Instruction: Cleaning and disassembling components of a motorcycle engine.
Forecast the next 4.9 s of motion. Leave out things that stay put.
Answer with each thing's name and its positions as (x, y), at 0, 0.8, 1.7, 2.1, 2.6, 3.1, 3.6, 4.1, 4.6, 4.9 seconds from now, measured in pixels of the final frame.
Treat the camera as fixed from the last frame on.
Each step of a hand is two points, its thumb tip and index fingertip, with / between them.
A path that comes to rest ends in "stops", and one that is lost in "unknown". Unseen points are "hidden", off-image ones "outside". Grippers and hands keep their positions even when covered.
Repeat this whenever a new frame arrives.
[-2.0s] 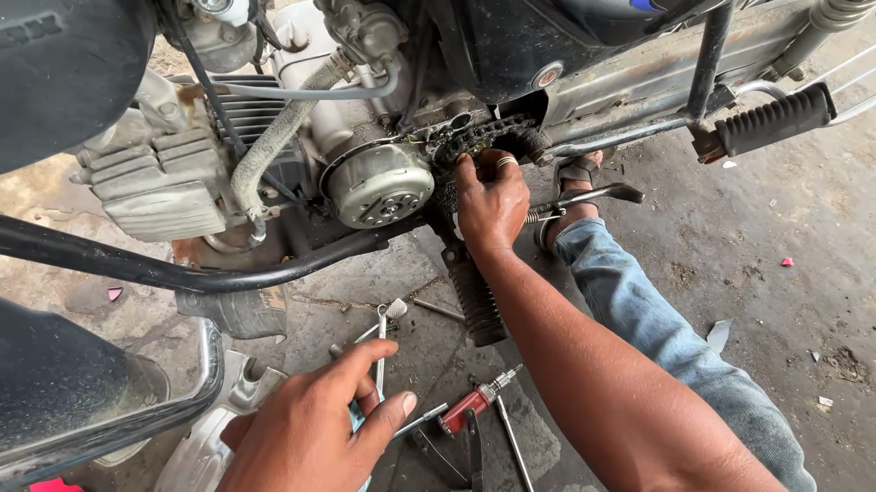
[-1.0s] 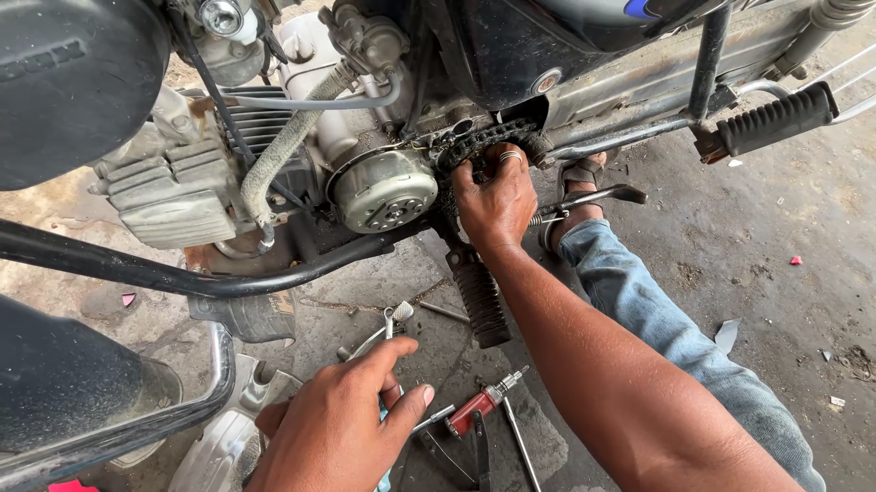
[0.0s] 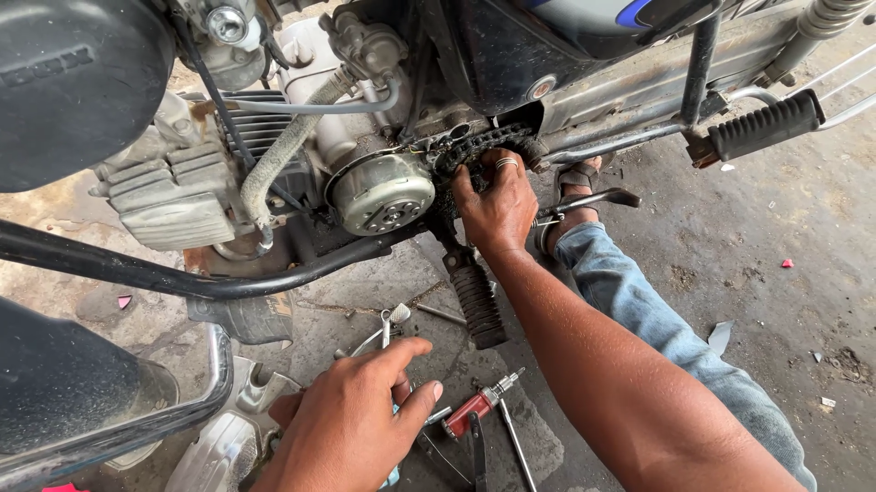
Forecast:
light blue rag: (393, 474) (390, 472) (374, 463) (385, 437) (491, 268) hidden hidden hidden hidden (512, 297)
small brass-coloured sprocket: hidden hidden (463, 171) (463, 171) (502, 163) (501, 170) (512, 165) (517, 176) (590, 224) (582, 264)
greasy drive chain: (489, 137) (489, 137) (489, 137) (489, 137) (489, 137) (493, 146) (501, 139) (507, 139) (517, 144) (525, 165)
left hand: (438, 387)/(425, 340) (435, 389)/(418, 338) (424, 375)/(411, 335) (422, 359)/(412, 323) (499, 190)/(468, 141) (485, 184)/(462, 158) (490, 168)/(470, 157) (491, 163)/(472, 144) (490, 184)/(481, 165) (513, 231)/(521, 208)
right hand: (459, 170)/(486, 164) (461, 169)/(487, 164) (478, 365)/(499, 364) (554, 326)/(555, 331) (505, 173)/(502, 150) (492, 180)/(495, 160) (492, 173)/(499, 148) (499, 177)/(517, 161) (580, 234)/(594, 231) (579, 276)/(592, 273)

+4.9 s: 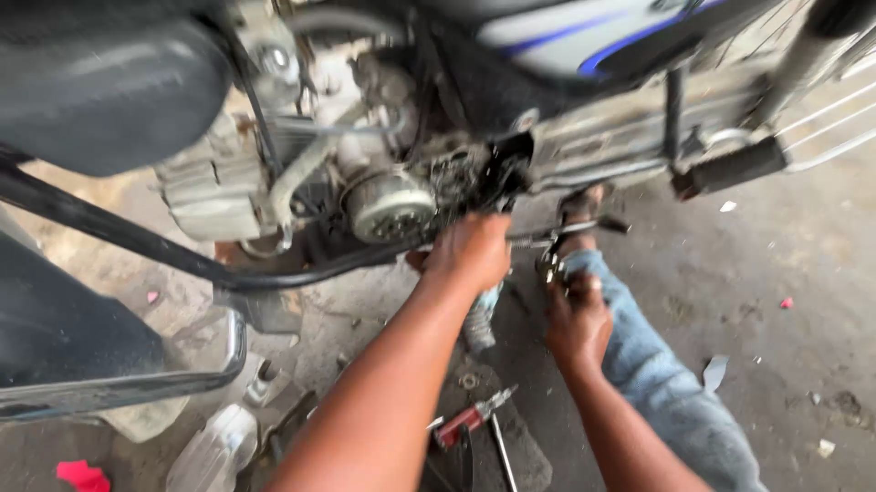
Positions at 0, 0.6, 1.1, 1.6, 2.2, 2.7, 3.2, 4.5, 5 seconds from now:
light blue rag: (490, 294) (331, 446) outside (318, 432) (341, 386) (352, 390) (335, 365) (314, 366) (360, 352)
small brass-coloured sprocket: (553, 268) (518, 422) (517, 408) (438, 361) (467, 371) stops
greasy drive chain: (506, 178) (480, 171) stops
left hand: (494, 235)/(504, 215) (351, 374)/(339, 340) (299, 420)/(289, 375) (325, 399)/(317, 370) (348, 349)/(312, 323) (332, 417)/(327, 412) (309, 358)/(299, 351) (273, 322)/(304, 325) (315, 352)/(347, 349)
right hand: (554, 282)/(567, 280) (519, 424)/(537, 409) (512, 411)/(522, 403) (438, 357)/(451, 351) (342, 389)/(332, 368) (355, 364)/(361, 364) (375, 348)/(381, 350) (290, 412)/(285, 378) (338, 383)/(347, 364)

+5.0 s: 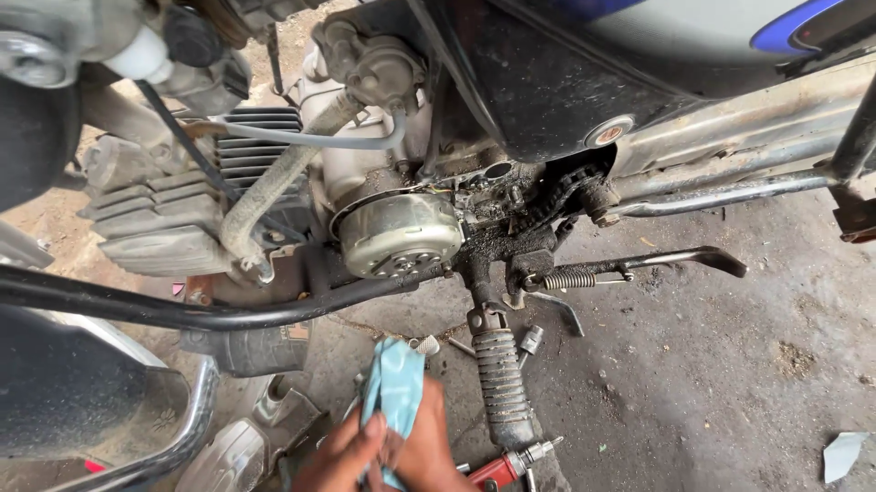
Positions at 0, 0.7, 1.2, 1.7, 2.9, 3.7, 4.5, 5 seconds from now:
light blue rag: (394, 394) (274, 461) (228, 489) outside outside outside outside outside
dark metal flywheel holder tool: outside outside outside hidden (545, 269) (601, 189) (569, 188) (543, 233)
left hand: (339, 401)/(379, 391) (287, 372)/(300, 361) (281, 415)/(272, 367) (273, 431)/(279, 385) (308, 396)/(311, 398) (279, 416)/(278, 404) stops
right hand: (367, 425)/(380, 401) outside/(432, 473) outside unknown

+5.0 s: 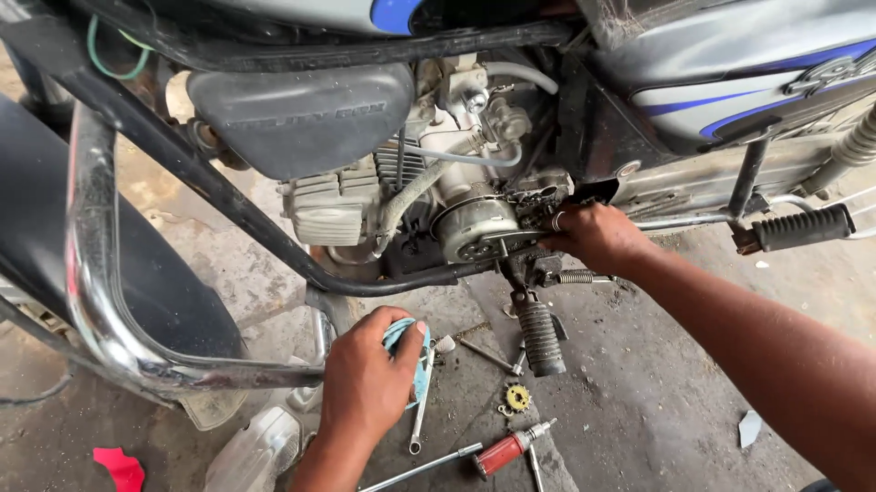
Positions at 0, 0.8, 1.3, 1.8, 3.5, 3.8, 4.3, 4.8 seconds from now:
light blue rag: (413, 355) (410, 360) (418, 362) (439, 374) hidden (392, 481) stops
silver ring spanner: (423, 396) (423, 396) (423, 396) (423, 396) (438, 403) (472, 358) (445, 360) (433, 362)
left hand: (420, 325)/(407, 322) (425, 321)/(413, 322) (429, 328)/(415, 324) (415, 329)/(428, 327) (460, 477)/(431, 422) (484, 403)/(468, 355) (452, 386)/(452, 368) (447, 373)/(442, 359)
right hand: (543, 244)/(548, 234) (537, 247)/(539, 237) (536, 250)/(537, 230) (469, 374)/(470, 341) (425, 419)/(429, 423) (470, 358)/(457, 365) (559, 234)/(584, 250) (530, 248)/(554, 241)

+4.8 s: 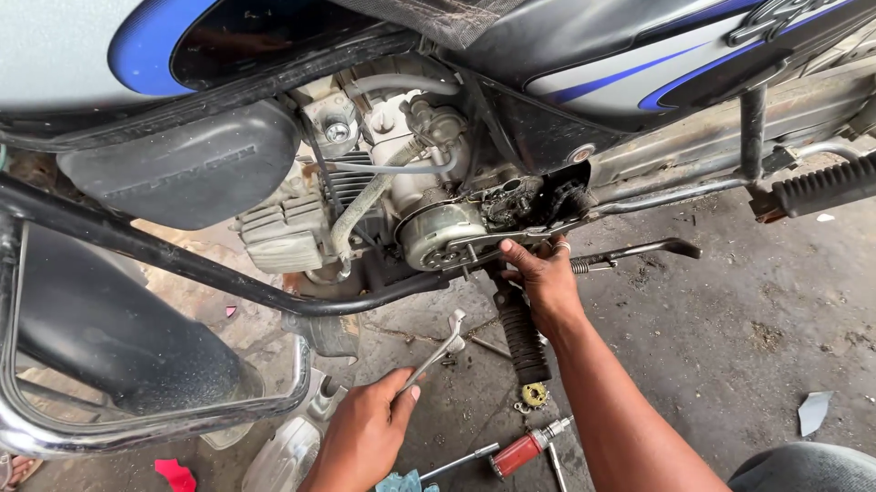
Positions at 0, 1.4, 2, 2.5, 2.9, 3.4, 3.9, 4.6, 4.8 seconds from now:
silver ring spanner: (416, 372) (403, 268) (403, 268) (386, 274) (381, 265) (359, 274) (367, 268) (378, 260) (384, 260)
left hand: (415, 391)/(414, 374) (377, 282)/(365, 292) (392, 285)/(368, 298) (386, 293)/(344, 312) (388, 294)/(360, 301) (345, 229)/(339, 233) (262, 201)/(266, 192) (456, 248)/(443, 264) (461, 247)/(457, 259)
right hand: (504, 244)/(539, 228) (502, 243)/(543, 229) (503, 246)/(542, 231) (502, 249)/(538, 237) (509, 240)/(534, 233) (350, 190)/(350, 222) (316, 207)/(306, 227) (270, 285)/(302, 276) (277, 281)/(312, 277)

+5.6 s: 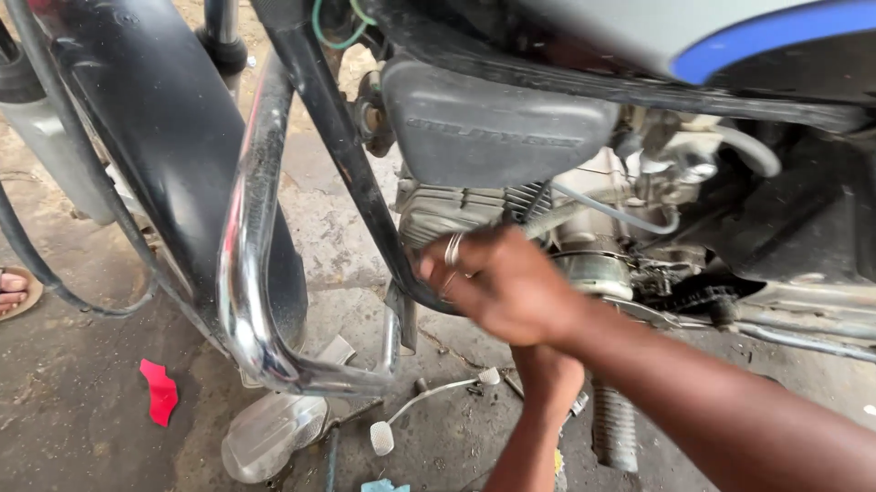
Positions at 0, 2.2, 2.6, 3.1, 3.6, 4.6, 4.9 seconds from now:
dark metal flywheel holder tool: (664, 318) (664, 318) (664, 318) (664, 318) (645, 320) (662, 315) (663, 315)
silver ring spanner: hidden (487, 312) (477, 311) (537, 322) (538, 313) (493, 277) (535, 276)
left hand: (586, 312)/(568, 305) (565, 319)/(518, 305) (542, 320)/(509, 306) (533, 325)/(512, 313) (545, 330)/(537, 329) (515, 291)/(505, 293) (563, 288)/(547, 297)
right hand: (431, 264)/(428, 271) (395, 261)/(392, 281) (382, 293)/(387, 305) (540, 342)/(566, 313) (620, 335)/(649, 312) (637, 317)/(648, 310) (638, 314)/(647, 309)

